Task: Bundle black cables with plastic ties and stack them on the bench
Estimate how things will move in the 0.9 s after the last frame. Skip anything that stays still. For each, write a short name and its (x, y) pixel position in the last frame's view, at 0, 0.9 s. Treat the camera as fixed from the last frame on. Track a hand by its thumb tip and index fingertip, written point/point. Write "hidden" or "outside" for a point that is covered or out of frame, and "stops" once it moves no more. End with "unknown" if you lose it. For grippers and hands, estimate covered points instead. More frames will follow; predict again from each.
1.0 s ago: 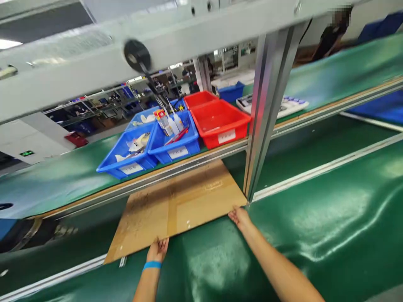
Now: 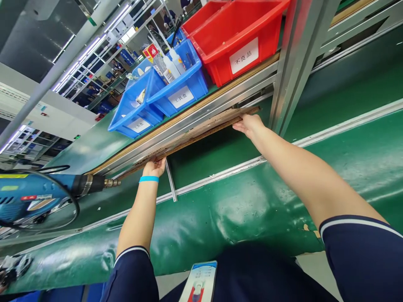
brown cardboard sheet: (192, 138) (196, 156)
left hand: (153, 152)/(158, 153) (175, 179)/(179, 180)
right hand: (239, 112)/(237, 114) (246, 148)/(245, 151)

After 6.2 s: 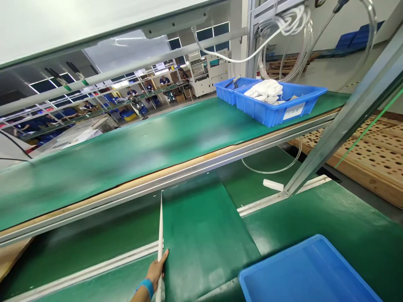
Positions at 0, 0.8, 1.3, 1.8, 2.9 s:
green board with white edge strip: (201, 235) (190, 276) (181, 282) (155, 291) (153, 237)
left hand: (168, 245)/(166, 262) outside unknown

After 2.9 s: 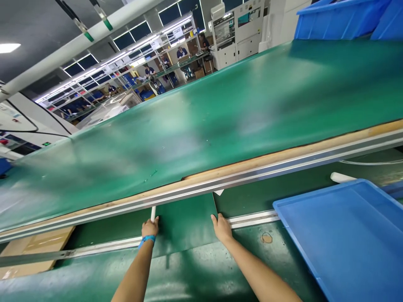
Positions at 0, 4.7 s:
green board with white edge strip: (186, 220) outside

